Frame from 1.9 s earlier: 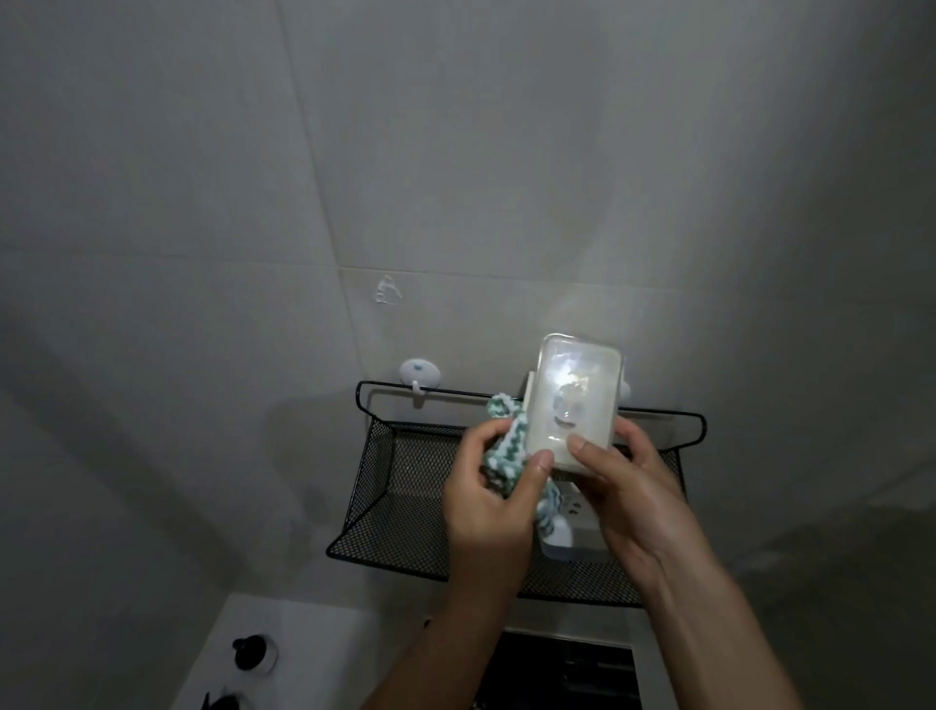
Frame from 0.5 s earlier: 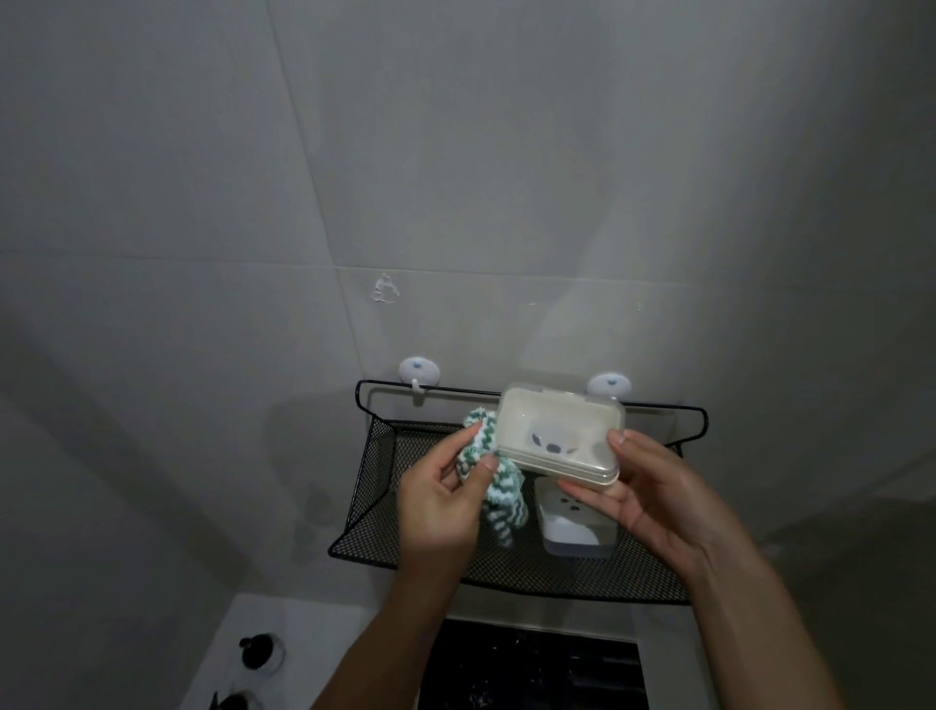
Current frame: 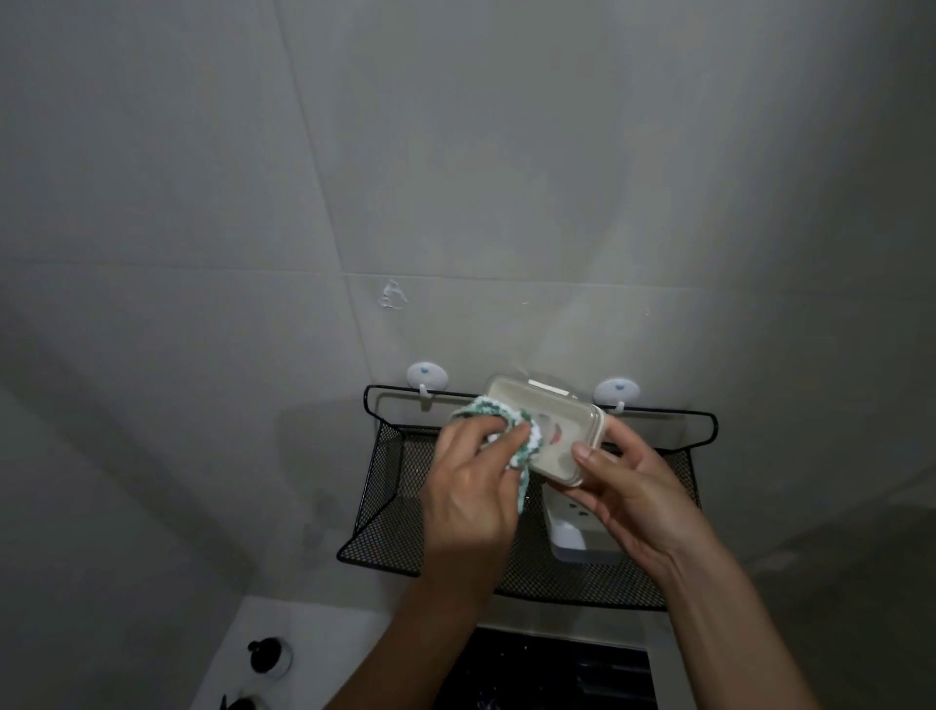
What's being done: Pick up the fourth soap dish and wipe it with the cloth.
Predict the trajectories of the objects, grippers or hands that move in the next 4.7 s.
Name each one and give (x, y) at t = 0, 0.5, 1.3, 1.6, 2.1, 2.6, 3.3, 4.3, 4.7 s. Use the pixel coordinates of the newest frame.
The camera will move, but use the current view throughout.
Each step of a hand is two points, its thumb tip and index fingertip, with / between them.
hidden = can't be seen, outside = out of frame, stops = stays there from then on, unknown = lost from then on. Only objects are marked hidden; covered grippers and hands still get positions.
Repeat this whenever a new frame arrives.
cream soap dish with clear hinged lid: (546, 430) (549, 430) (540, 443) (570, 443) (574, 425) (563, 456) (554, 447) (594, 457) (600, 454)
green and white striped cloth: (509, 439) (486, 417) (480, 395) (521, 393) (554, 442) (472, 477) (416, 473) (485, 495) (490, 461)
left hand: (507, 457)/(521, 424) (485, 435)/(494, 404) (470, 410)/(484, 378) (551, 434)/(569, 405) (546, 451)/(555, 427) (469, 466)/(476, 451) (533, 474)/(526, 425) (485, 512)/(490, 470) (481, 454)/(480, 450)
right hand: (567, 450)/(562, 409) (580, 453)/(571, 411) (573, 461)/(564, 422) (569, 450)/(559, 416) (604, 443)/(585, 418) (602, 461)/(592, 450) (604, 429)/(583, 435) (608, 470)/(605, 439) (614, 476)/(621, 444)

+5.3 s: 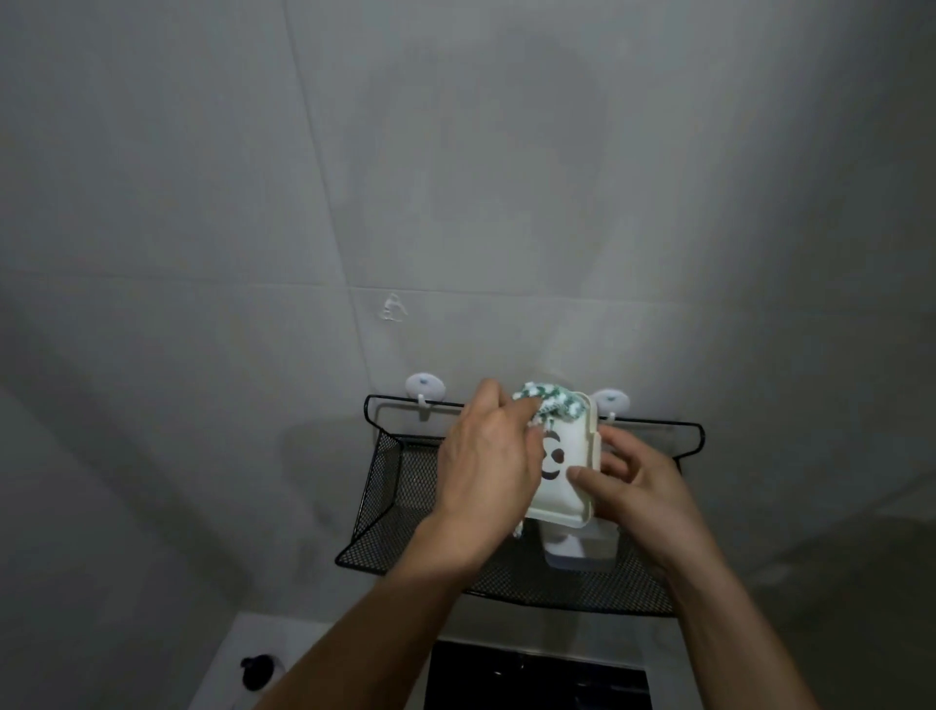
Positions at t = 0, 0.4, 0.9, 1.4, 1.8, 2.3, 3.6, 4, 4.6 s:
cream soap dish with clear hinged lid: (559, 457) (585, 444) (578, 429) (586, 431) (573, 417) (570, 436) (558, 441) (573, 427) (582, 414)
green and white striped cloth: (546, 405) (581, 391) (582, 377) (593, 384) (544, 390) (576, 406) (533, 393) (533, 442) (588, 408)
left hand: (541, 413)/(539, 391) (569, 423)/(582, 383) (541, 399)/(565, 357) (551, 415)/(580, 373) (516, 409)/(522, 380) (554, 416)/(578, 396) (530, 429)/(531, 382) (535, 453)/(544, 423) (578, 435)/(584, 397)
right hand: (571, 476)/(571, 426) (576, 463)/(581, 415) (568, 464)/(599, 393) (586, 434)/(589, 406) (585, 468)/(618, 378) (583, 453)/(584, 399) (561, 470)/(580, 413) (581, 451)/(605, 402) (590, 446)/(607, 394)

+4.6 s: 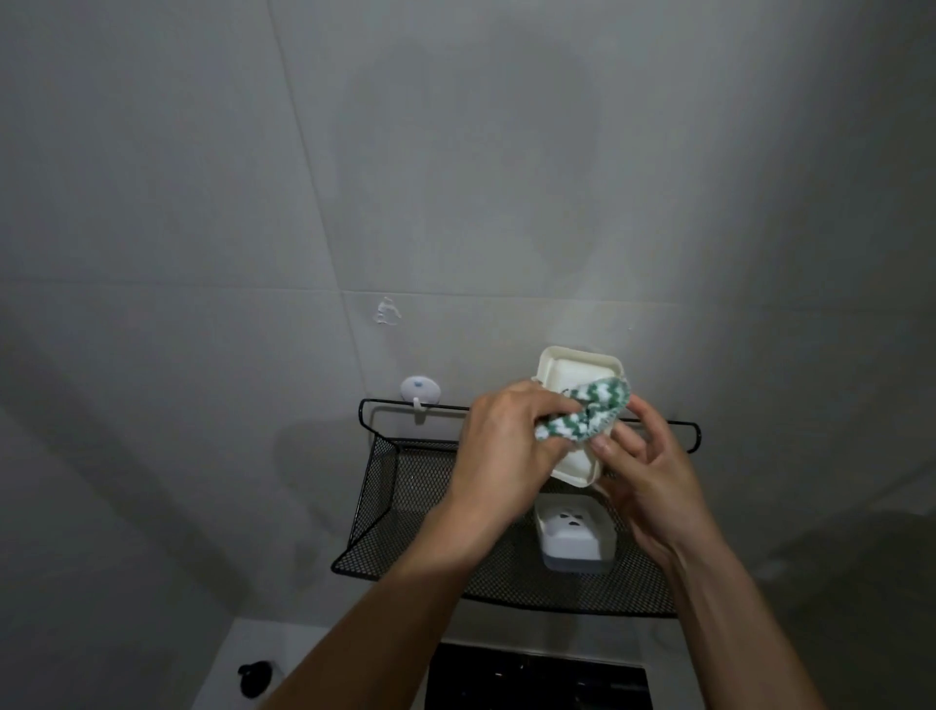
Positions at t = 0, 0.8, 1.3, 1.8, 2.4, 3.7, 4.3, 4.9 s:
cream soap dish with clear hinged lid: (578, 414) (573, 417) (595, 423) (566, 444) (539, 433) (534, 440) (566, 448) (554, 449)
green and white striped cloth: (584, 411) (554, 522) (497, 469) (475, 510) (475, 510) (475, 510) (485, 513) (481, 435)
left hand: (574, 436)/(580, 398) (561, 475)/(597, 462) (485, 448)/(505, 434) (483, 457)/(491, 434) (497, 455)/(469, 418) (483, 439)/(473, 379) (458, 513)/(487, 488) (473, 429)/(465, 411)
right hand: (586, 447)/(602, 394) (587, 446)/(610, 391) (609, 447)/(637, 399) (567, 491)/(578, 406) (564, 470)/(589, 390) (583, 456)/(578, 416) (613, 470)/(601, 438) (595, 473)/(590, 437)

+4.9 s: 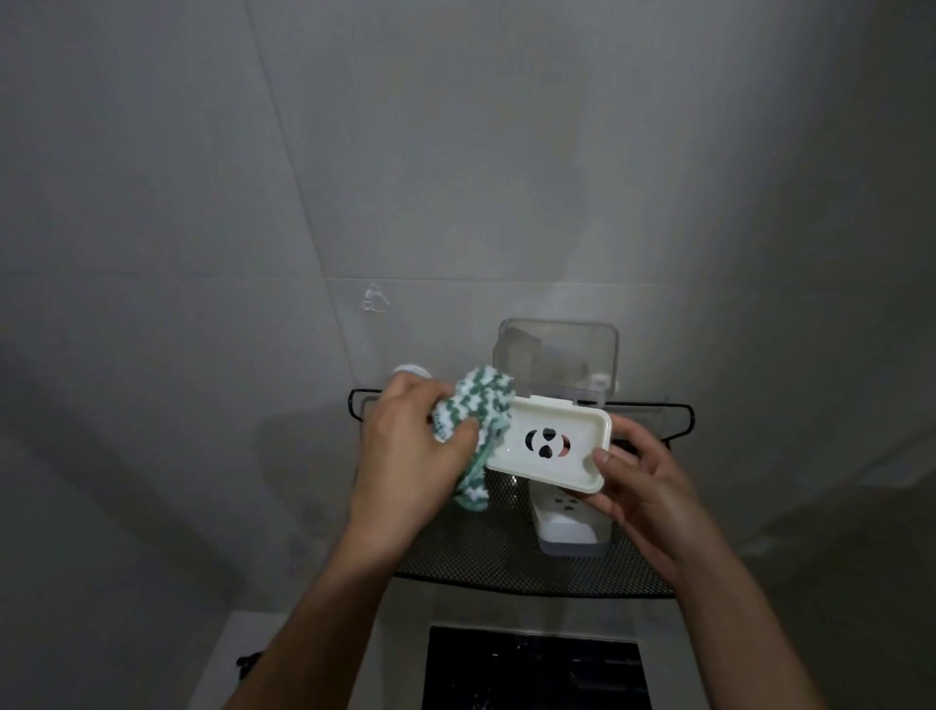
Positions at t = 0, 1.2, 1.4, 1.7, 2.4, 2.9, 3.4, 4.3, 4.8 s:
cream soap dish with clear hinged lid: (548, 435) (528, 436) (530, 432) (534, 425) (551, 449) (540, 443) (562, 434) (562, 454) (544, 480)
green and white striped cloth: (477, 425) (519, 437) (552, 444) (561, 452) (534, 473) (552, 453) (510, 409) (468, 520) (434, 497)
left hand: (466, 418)/(458, 399) (494, 412)/(494, 419) (541, 422)/(544, 419) (555, 414)/(559, 415) (535, 465)/(547, 458) (543, 445)/(542, 432) (515, 436)/(520, 414) (461, 493)/(474, 491) (486, 378)/(486, 365)
right hand: (591, 458)/(585, 422) (560, 458)/(552, 417) (558, 456)/(546, 418) (578, 434)/(554, 408) (588, 455)/(570, 430) (576, 445)/(556, 423) (597, 443)/(583, 408) (603, 450)/(590, 438) (575, 447)/(562, 436)

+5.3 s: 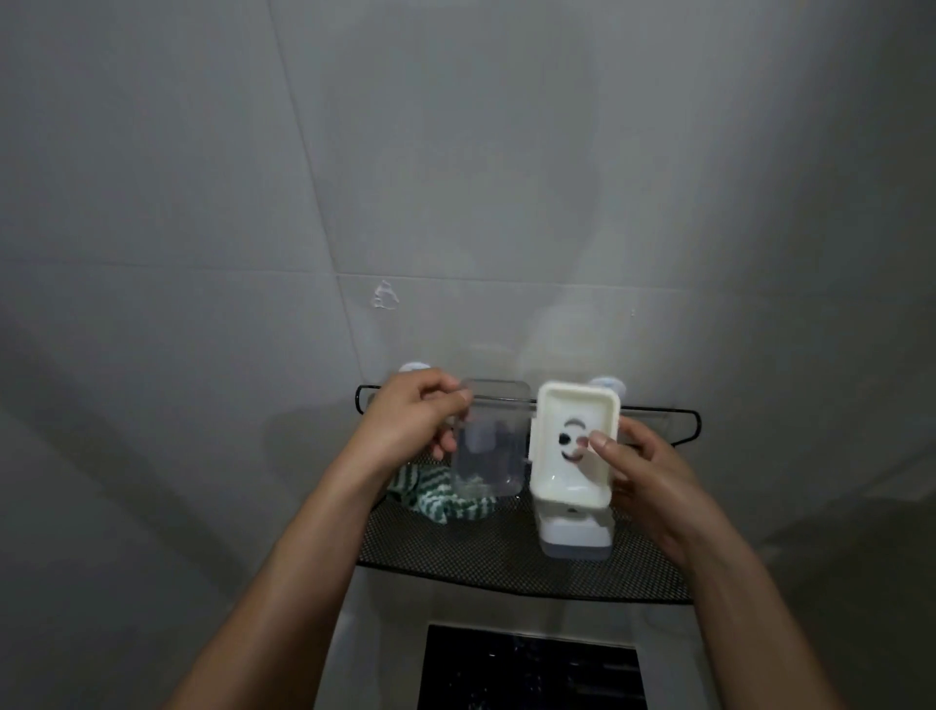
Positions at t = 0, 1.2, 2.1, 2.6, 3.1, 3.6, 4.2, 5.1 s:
cream soap dish with clear hinged lid: (563, 444) (579, 392) (573, 370) (570, 373) (578, 370) (564, 367) (585, 366) (576, 370)
green and white striped cloth: (439, 495) (469, 506) (535, 432) (529, 429) (542, 453) (553, 445) (574, 463) (510, 400)
left hand: (466, 395)/(465, 406) (455, 502)/(467, 482) (526, 428)/(513, 410) (516, 423)/(511, 413) (579, 451)/(614, 424) (553, 422)/(560, 411) (593, 466)/(599, 464) (507, 418)/(508, 402)
right hand: (590, 441)/(584, 420) (608, 452)/(581, 447) (599, 434)/(574, 422) (596, 439)/(573, 425) (598, 434)/(571, 425) (584, 434)/(556, 422) (604, 431)/(582, 419) (602, 437)/(576, 431)

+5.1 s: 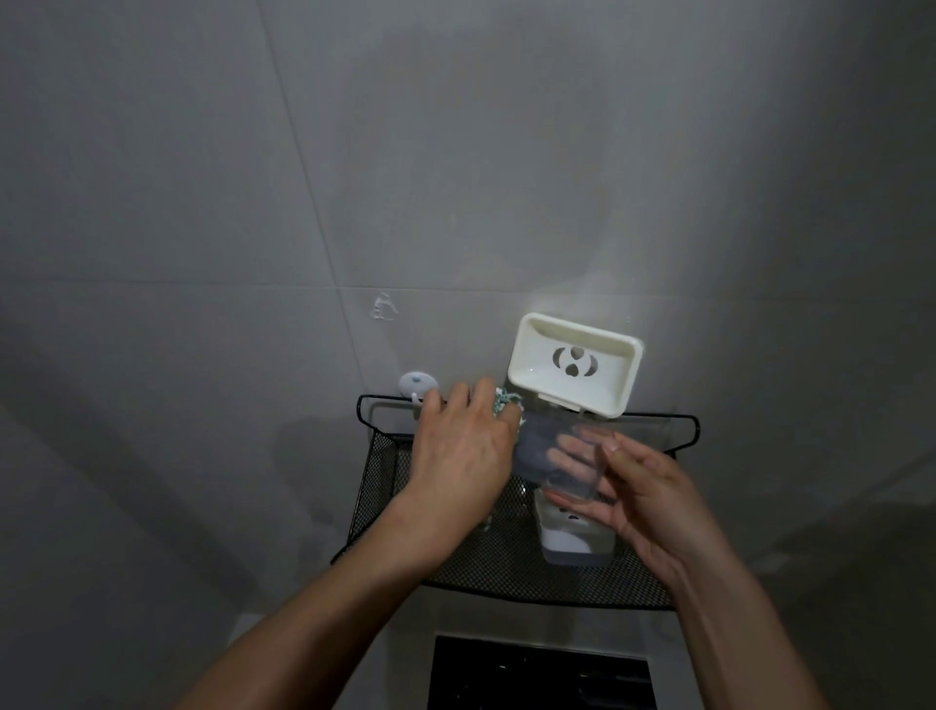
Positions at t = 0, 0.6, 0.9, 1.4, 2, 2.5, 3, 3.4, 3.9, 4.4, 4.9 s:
cream soap dish with clear hinged lid: (572, 378) (587, 375) (608, 368) (630, 382) (613, 367) (600, 389) (529, 469) (490, 443) (376, 459) (261, 577) outside
green and white striped cloth: (506, 408) (572, 432) (558, 441) (499, 486) (456, 526) stops
left hand: (504, 426)/(505, 410) (580, 459)/(597, 440) (564, 458)/(576, 446) (487, 446)/(498, 440) (521, 489)/(524, 465) (502, 439)/(509, 435) (437, 388)/(454, 391) (436, 470)/(413, 397) (316, 490)/(299, 420) (190, 674)/(133, 590) outside
right hand: (599, 444)/(573, 438) (610, 441)/(580, 429) (636, 434)/(605, 423) (659, 448)/(630, 435) (622, 442)/(599, 423) (577, 451)/(566, 428) (583, 467)/(570, 441) (518, 478)/(534, 410) (429, 453)/(420, 403) (319, 530)/(285, 486) outside

